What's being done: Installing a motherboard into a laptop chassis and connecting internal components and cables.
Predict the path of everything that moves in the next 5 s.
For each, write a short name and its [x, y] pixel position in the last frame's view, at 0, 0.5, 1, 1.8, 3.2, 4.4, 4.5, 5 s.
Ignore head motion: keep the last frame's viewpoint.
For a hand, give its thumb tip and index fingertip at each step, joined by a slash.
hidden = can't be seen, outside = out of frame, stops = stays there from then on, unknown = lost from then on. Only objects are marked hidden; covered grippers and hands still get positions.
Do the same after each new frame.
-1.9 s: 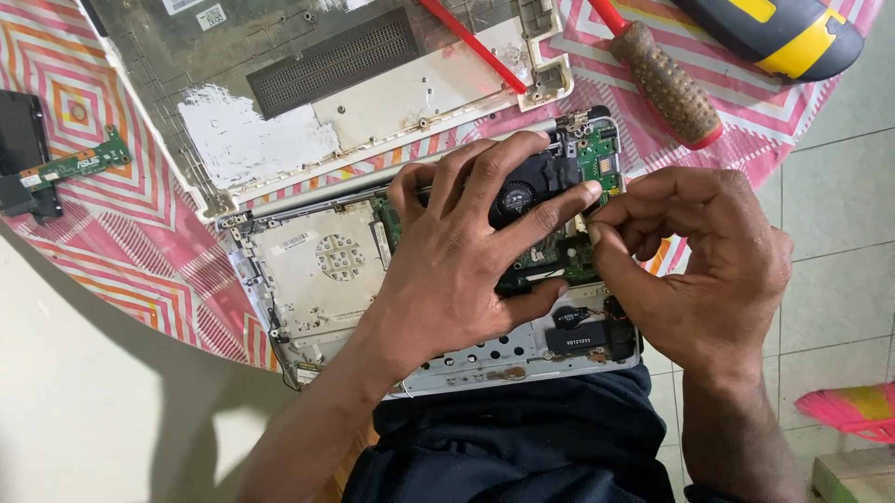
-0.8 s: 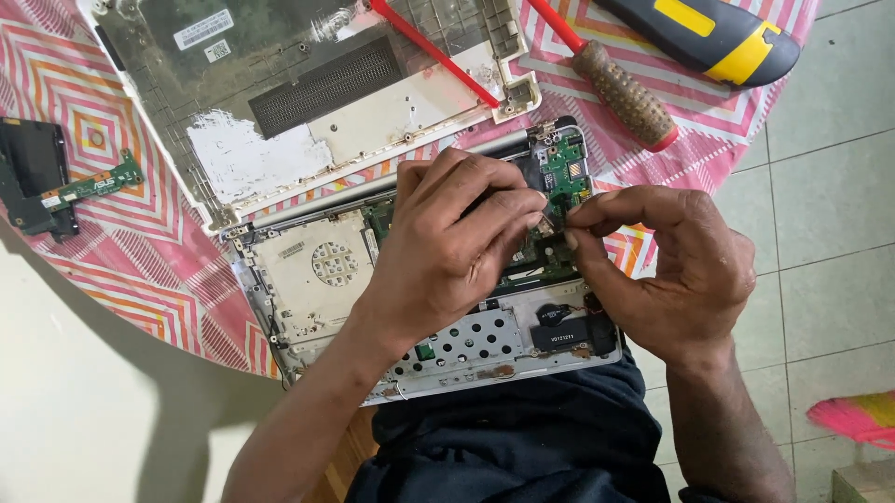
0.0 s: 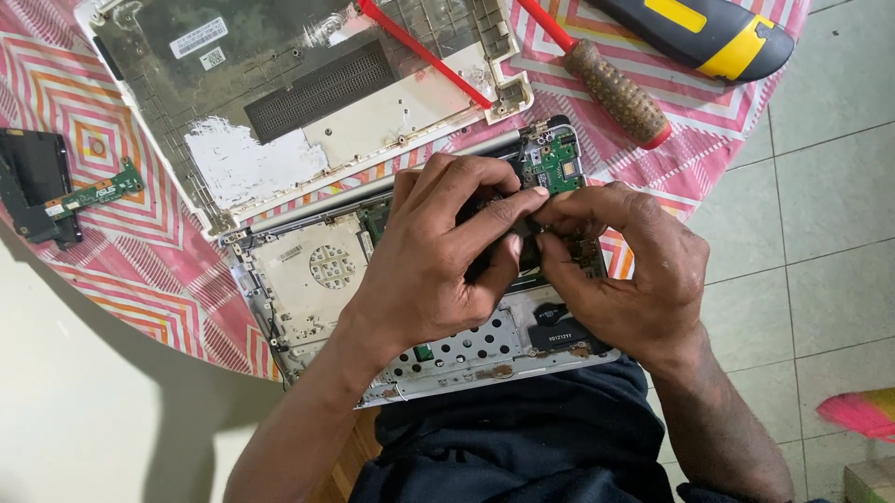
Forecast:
black display cable with silver connector: [531, 221] [537, 222] [521, 226] [531, 226] [543, 222] [550, 226] [549, 230] [539, 227]
left hand: [507, 235]/[538, 192] [519, 212]/[537, 192] [500, 229]/[493, 209] [517, 230]/[541, 197] [524, 221]/[539, 205] [538, 198]/[541, 207] [533, 201]/[535, 210] [525, 213]/[538, 214]
right hand: [546, 229]/[562, 206] [556, 228]/[573, 208] [544, 234]/[556, 227] [542, 230]/[559, 221] [560, 225]/[572, 218] [569, 230]/[591, 202] [565, 233]/[595, 196] [564, 233]/[609, 187]

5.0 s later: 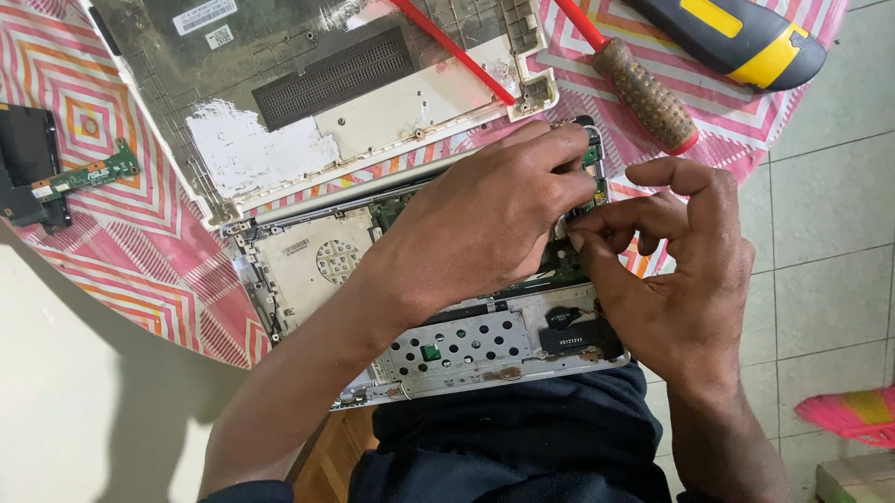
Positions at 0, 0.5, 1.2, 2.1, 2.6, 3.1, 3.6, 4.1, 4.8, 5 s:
left hand: [547, 213]/[562, 215] [537, 221]/[557, 222] [542, 217]/[580, 210] [576, 215]/[565, 221] [534, 223]/[558, 224] [582, 219]/[568, 226] [579, 204]/[567, 216] [572, 207]/[570, 218] [566, 201]/[575, 205] [530, 200]/[568, 202]
right hand: [588, 236]/[641, 190] [581, 233]/[646, 193] [584, 231]/[626, 206] [599, 245]/[646, 221] [567, 235]/[610, 220] [579, 232]/[639, 220] [585, 233]/[640, 227] [581, 233]/[635, 233] [581, 234]/[638, 240] [584, 234]/[636, 242]

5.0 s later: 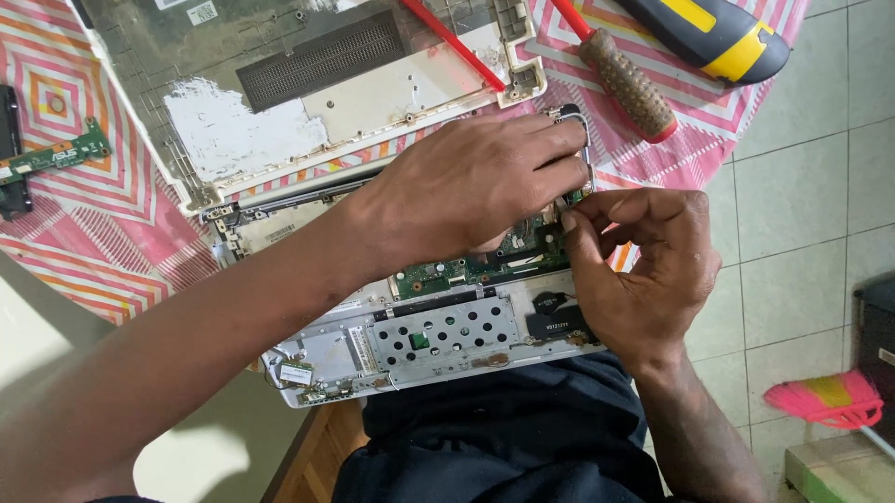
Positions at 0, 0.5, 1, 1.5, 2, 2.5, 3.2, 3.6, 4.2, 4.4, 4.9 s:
red screwdriver with brown studded grip: [600, 50] [600, 50] [600, 50] [647, 75] [754, 327] [650, 297] [637, 333] [668, 311] [679, 309] [670, 309] [689, 285]
left hand: [520, 183]/[557, 183] [543, 191]/[531, 196] [542, 215]/[535, 188] [538, 222]/[518, 186] [532, 207]/[520, 185] [548, 216]/[538, 181] [542, 200]/[513, 194] [520, 201]/[531, 196] [535, 170]/[561, 191] [557, 172]/[566, 189] [558, 175]/[561, 187]
right hand: [572, 215]/[624, 219] [576, 211]/[620, 237] [578, 213]/[611, 227] [675, 144]/[710, 100] [721, 323]/[735, 295] [614, 294]/[709, 299] [589, 327]/[581, 327] [657, 298]/[735, 322] [661, 291]/[764, 314] [658, 286]/[755, 317] [683, 258]/[776, 267]

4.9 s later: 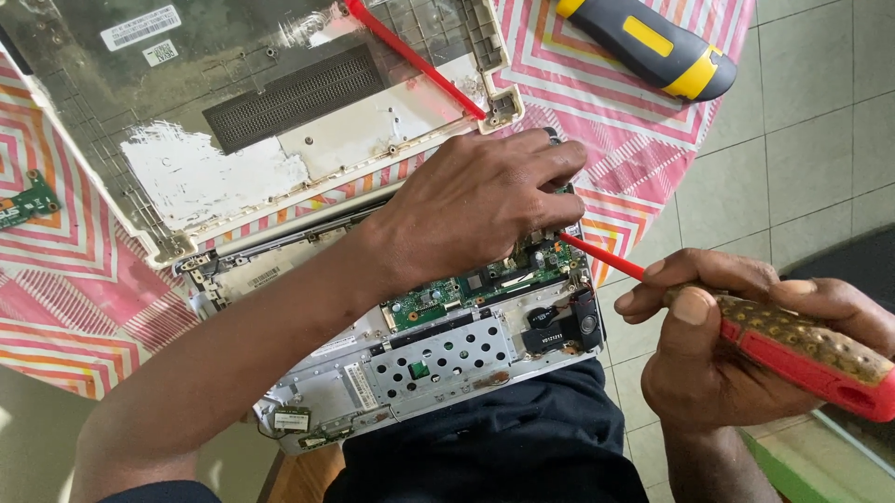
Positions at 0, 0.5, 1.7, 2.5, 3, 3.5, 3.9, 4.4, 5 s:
red screwdriver with brown studded grip: [691, 298] [686, 326] [706, 304] [714, 291] [707, 294] stops
left hand: [549, 196]/[553, 207] [551, 189]/[554, 205] [518, 211]/[545, 208] [539, 223]/[539, 223] [525, 211]/[535, 223] [545, 221]/[532, 211] [532, 204]/[530, 215] [552, 205]/[538, 219] [554, 205]/[548, 217]
right hand: [696, 280]/[786, 287] [582, 261]/[594, 262] [577, 240]/[593, 244] [575, 239]/[598, 244] [577, 235]/[594, 237] [576, 235]/[595, 242] [574, 238]/[594, 243] [569, 243]/[596, 245] [575, 247]/[597, 250]

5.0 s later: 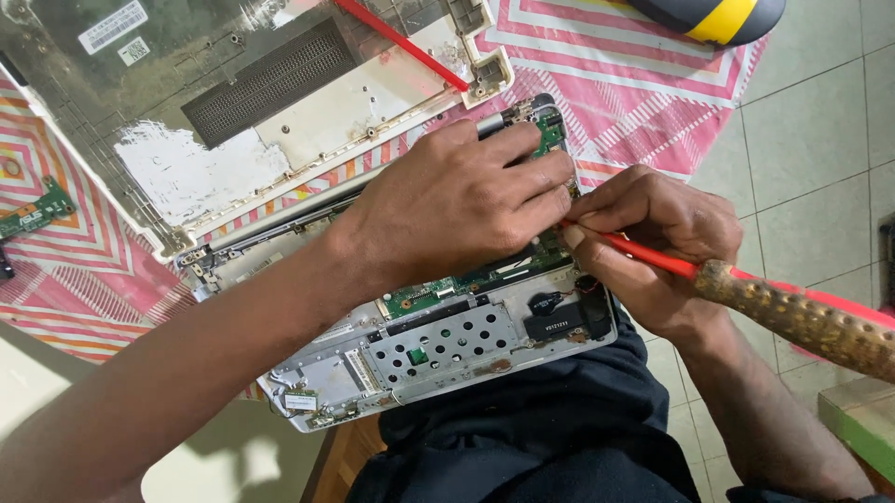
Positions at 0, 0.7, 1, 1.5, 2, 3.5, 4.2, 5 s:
red screwdriver with brown studded grip: [719, 282] [766, 296] [822, 301] outside outside outside stops
left hand: [541, 180]/[534, 194] [489, 229]/[525, 217] [387, 224]/[465, 200] [179, 392]/[174, 381] [231, 389]/[214, 370] [489, 308]/[478, 268] [485, 302]/[477, 264] [499, 302]/[500, 255]
right hand: [568, 227]/[592, 230] [643, 187]/[666, 203] [677, 163]/[715, 175] outside outside [529, 292]/[496, 255] [525, 288]/[490, 251] [579, 285]/[595, 274]

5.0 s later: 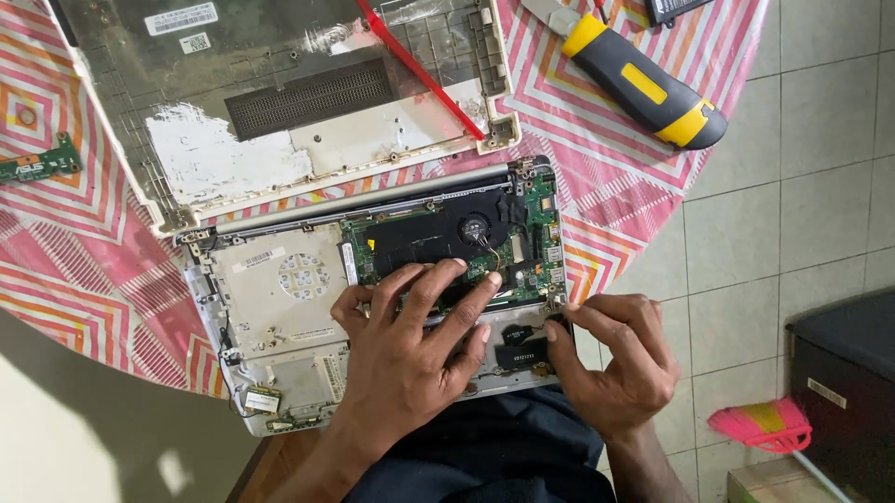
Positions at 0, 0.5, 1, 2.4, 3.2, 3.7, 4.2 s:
thin red and black speaker wire: [561, 312] [565, 308] [560, 302] [556, 299] [551, 288] [549, 290] [563, 307]
left hand: [485, 323]/[494, 281] [483, 322]/[490, 280] [480, 322]/[489, 280] [480, 328]/[489, 282] [477, 327]/[488, 280] [474, 328]/[482, 279] [442, 323]/[457, 291]
right hand: [554, 319]/[570, 310] [559, 310]/[572, 307] [556, 308]/[567, 301] [553, 298]/[544, 302] [540, 297]/[541, 290] [548, 297]/[543, 290] [564, 320]/[565, 300]

